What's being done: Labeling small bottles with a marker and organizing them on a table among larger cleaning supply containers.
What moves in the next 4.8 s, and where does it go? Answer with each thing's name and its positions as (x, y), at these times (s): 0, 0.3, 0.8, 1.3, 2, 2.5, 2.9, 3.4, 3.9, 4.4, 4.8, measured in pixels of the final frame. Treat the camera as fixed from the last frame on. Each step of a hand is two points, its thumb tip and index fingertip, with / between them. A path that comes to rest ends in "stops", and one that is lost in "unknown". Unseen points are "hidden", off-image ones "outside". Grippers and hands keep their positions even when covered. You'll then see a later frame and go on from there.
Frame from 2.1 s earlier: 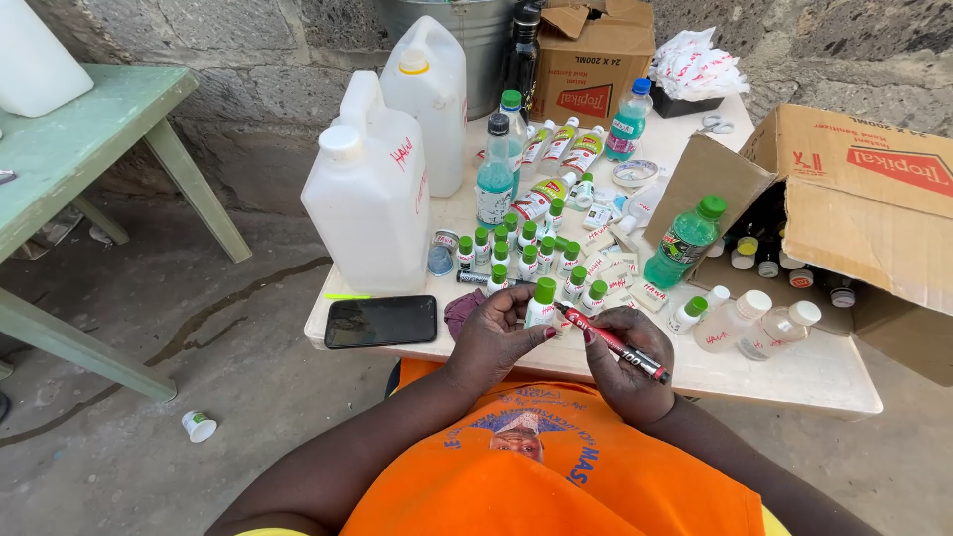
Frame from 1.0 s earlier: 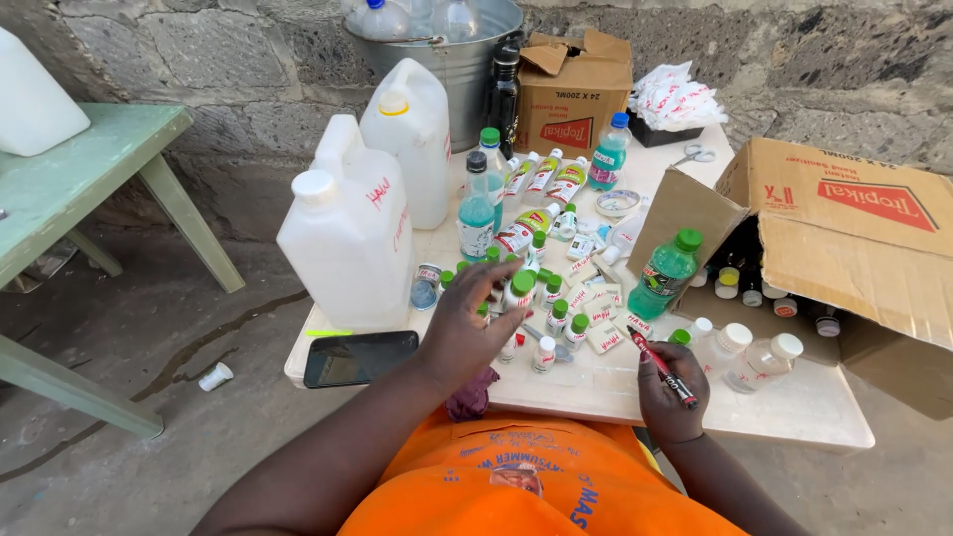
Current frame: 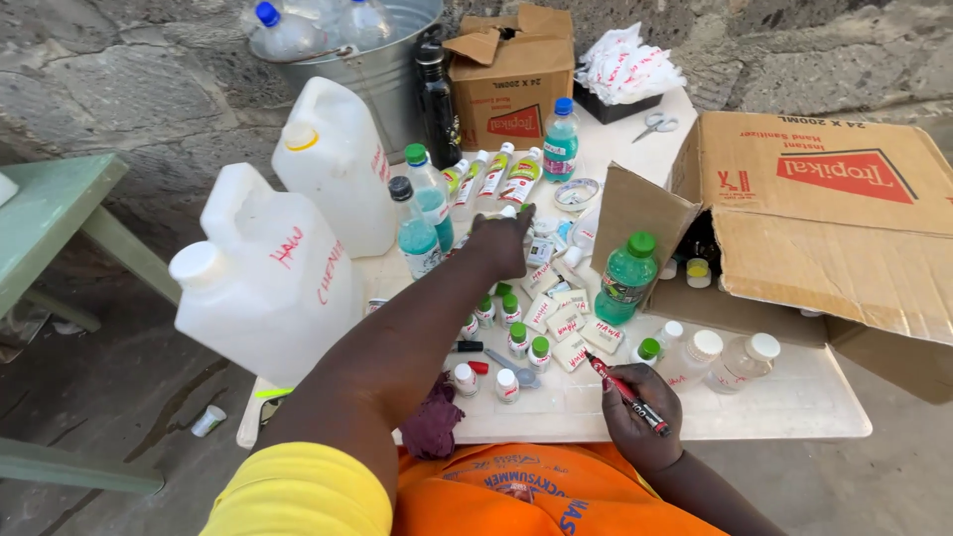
red marker pen: (627, 395) (626, 396) (623, 398) (622, 393) (564, 427) (545, 445) (544, 438) (547, 440) stops
small white bottle with green cap: hidden hidden (529, 216) (537, 232) (471, 367) (474, 382) stops
left hand: (519, 267)/(534, 205) (548, 227)/(522, 209) (533, 229)/(514, 214) (531, 250)/(531, 245) (478, 399)/(465, 366) (488, 413)/(469, 370) (493, 412)/(471, 373) (492, 412)/(470, 369) (488, 410)/(466, 371) stops
right hand: (609, 383)/(611, 373) (608, 386)/(609, 376) (607, 390)/(608, 377) (606, 383)/(607, 372) (534, 417)/(541, 402) (520, 440)/(525, 419) (518, 432)/(525, 412) (521, 432)/(528, 413) (525, 424)/(532, 412) stops

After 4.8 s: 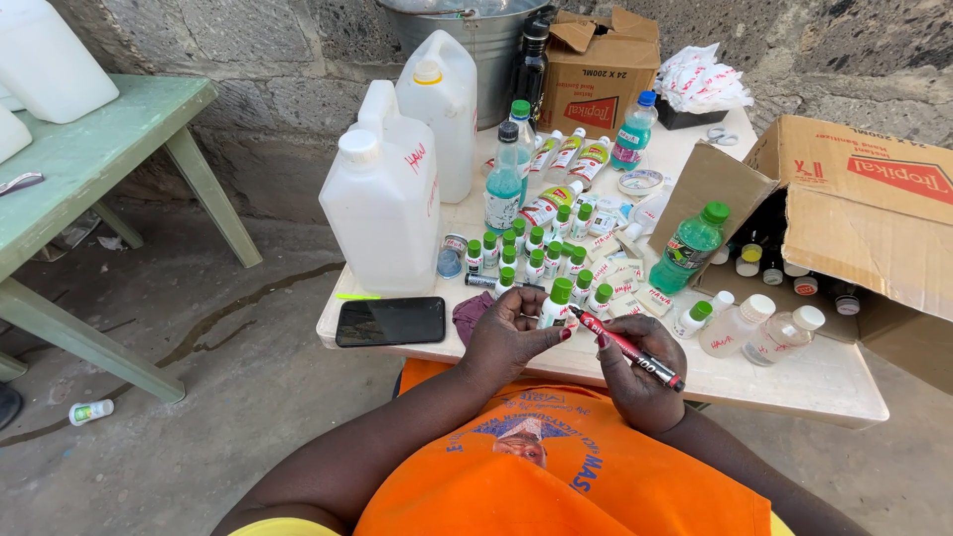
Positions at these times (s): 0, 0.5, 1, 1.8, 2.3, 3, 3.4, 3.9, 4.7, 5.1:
red marker pen: (628, 348) (627, 347) (627, 349) (624, 348) (633, 346) (679, 337) (673, 338) stops
small white bottle with green cap: (554, 304) (556, 304) (553, 304) (554, 305) (551, 305) (492, 279) (498, 271) (591, 212) hidden hidden
left hand: (565, 330)/(546, 299) (565, 329)/(547, 300) (563, 331)/(550, 303) (561, 330)/(551, 303) (558, 330)/(548, 302) (506, 298)/(488, 274) (508, 287)/(490, 263) (590, 231)/(593, 195) (590, 231)/(594, 230) (570, 237)/(574, 241)
right hand: (608, 334)/(614, 328) (610, 335)/(615, 328) (612, 332)/(616, 326) (607, 334)/(612, 326) (616, 330)/(620, 325) (666, 320)/(669, 314) (659, 324)/(662, 320) stops

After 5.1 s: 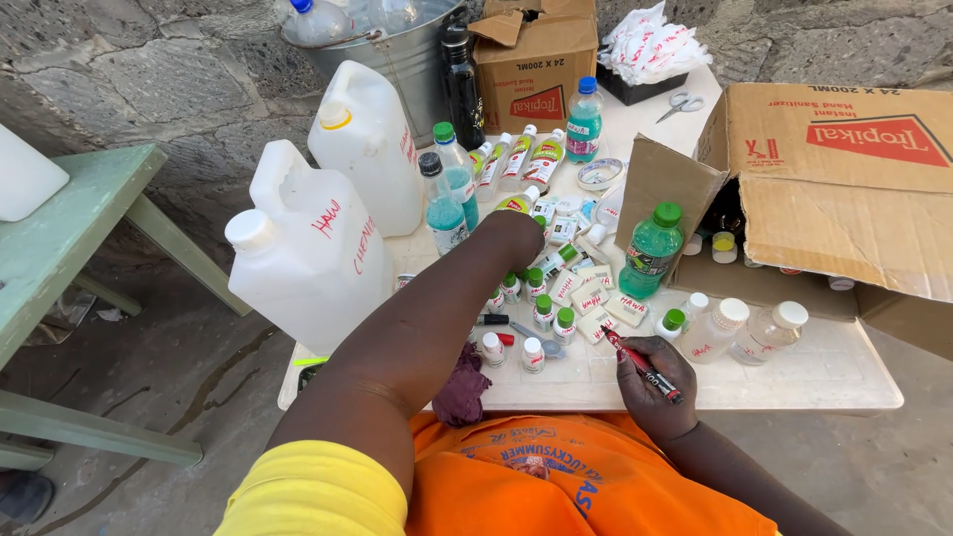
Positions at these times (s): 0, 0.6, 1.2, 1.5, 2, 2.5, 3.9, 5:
red marker pen: (642, 365) (641, 365) (639, 358) (633, 346) (569, 396) stops
small white bottle with green cap: hidden (532, 240) (475, 311) (475, 346) (489, 349) (492, 356) stops
left hand: (524, 253)/(531, 255) (521, 253)/(531, 241) (455, 297)/(462, 292) (487, 364)/(481, 325) (509, 379)/(491, 330) (510, 379)/(489, 328) (514, 384)/(491, 335) (514, 387)/(494, 337)
right hand: (624, 350)/(625, 347) (626, 351)/(625, 348) (623, 346)/(627, 346) (615, 338)/(613, 327) (538, 385)/(545, 374) (532, 385)/(539, 376) (536, 385)/(539, 378) (539, 379)/(543, 374)

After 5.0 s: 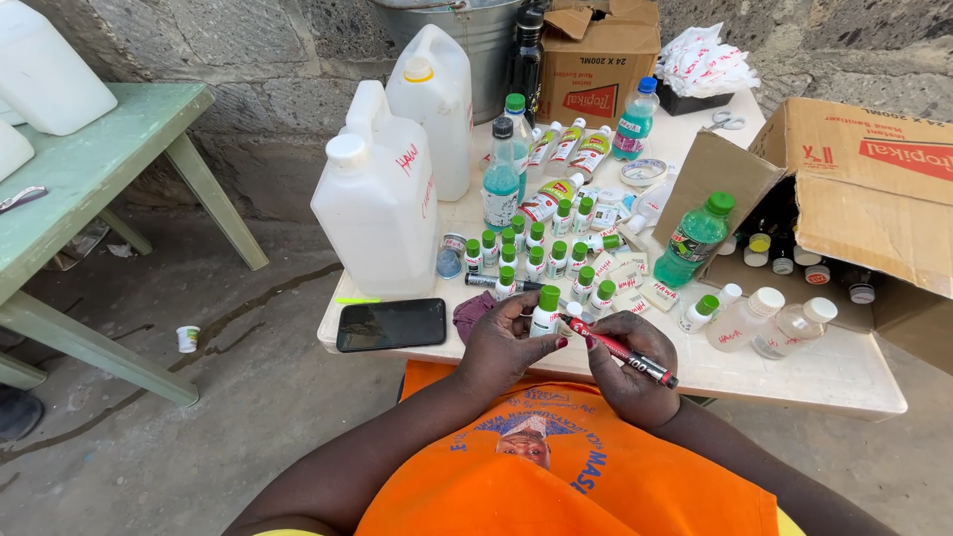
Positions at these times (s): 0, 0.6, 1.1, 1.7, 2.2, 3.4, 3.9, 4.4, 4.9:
red marker pen: (621, 351) (620, 347) (623, 347) (684, 335) (684, 335) (671, 342) stops
small white bottle with green cap: (545, 313) (547, 313) (546, 313) (526, 312) (524, 305) (564, 202) (566, 218) (567, 233) (567, 233)
left hand: (567, 340)/(549, 295) (566, 341)/(552, 299) (565, 342)/(553, 300) (542, 334)/(527, 300) (539, 327)/(526, 293) (569, 224)/(568, 174) (562, 243)/(571, 213) (481, 216)/(479, 209) (584, 366)/(599, 314)
right hand: (594, 334)/(597, 331) (598, 329)/(599, 326) (599, 332)/(602, 326) (667, 319)/(671, 314) (668, 325)/(670, 319) (656, 333)/(656, 327) stops

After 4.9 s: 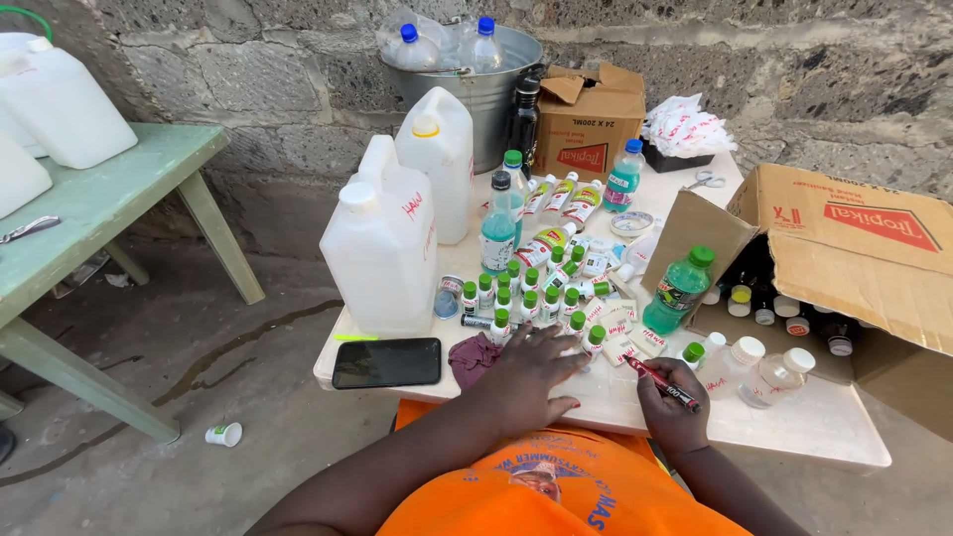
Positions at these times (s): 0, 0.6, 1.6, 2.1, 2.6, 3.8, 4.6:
small white bottle with green cap: (500, 326) hidden (508, 320) (508, 323) (521, 333) stops
small white bottle with green cap: (469, 298) (469, 298) (469, 298) (469, 298) (481, 298) (492, 299) (509, 304)
left hand: (576, 406)/(591, 356) (453, 293)/(523, 330) (505, 328)/(510, 302) (495, 320)/(503, 302) (491, 293)/(499, 280) (479, 278)/(473, 287) (526, 331)/(527, 315)

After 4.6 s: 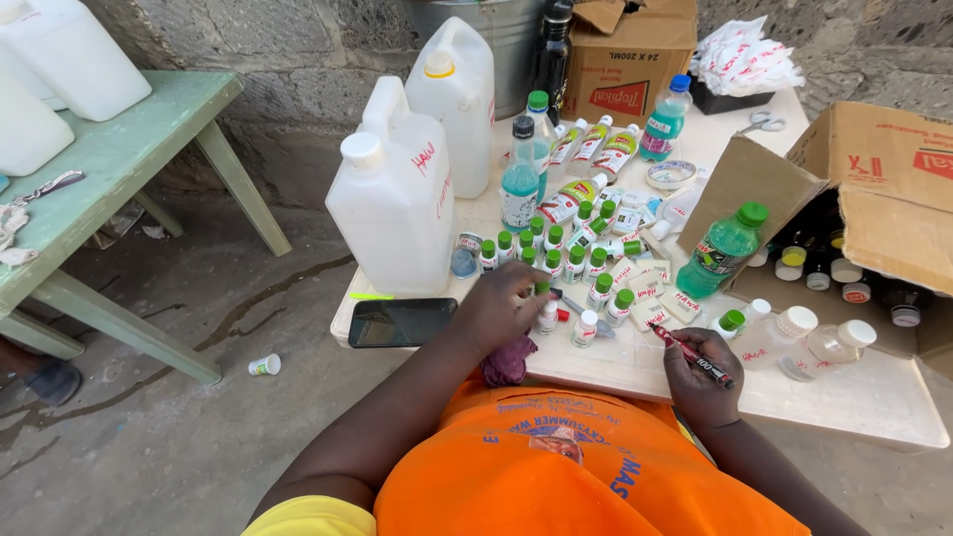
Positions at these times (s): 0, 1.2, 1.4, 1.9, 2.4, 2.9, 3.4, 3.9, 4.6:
small white bottle with green cap: (542, 295) (514, 279) (503, 273) (506, 268) stops
small bottle with white cap: (546, 316) (546, 316) (546, 316) (546, 316) (542, 315) (540, 315) (500, 217) (502, 211) (507, 223)
left hand: (546, 294)/(547, 276) (503, 278)/(513, 264) (494, 273)/(503, 258) (504, 269)/(510, 251) (549, 316)/(557, 300) (533, 310)/(548, 298) (497, 217)/(505, 203) (491, 207)/(502, 194) (496, 229)/(504, 205)

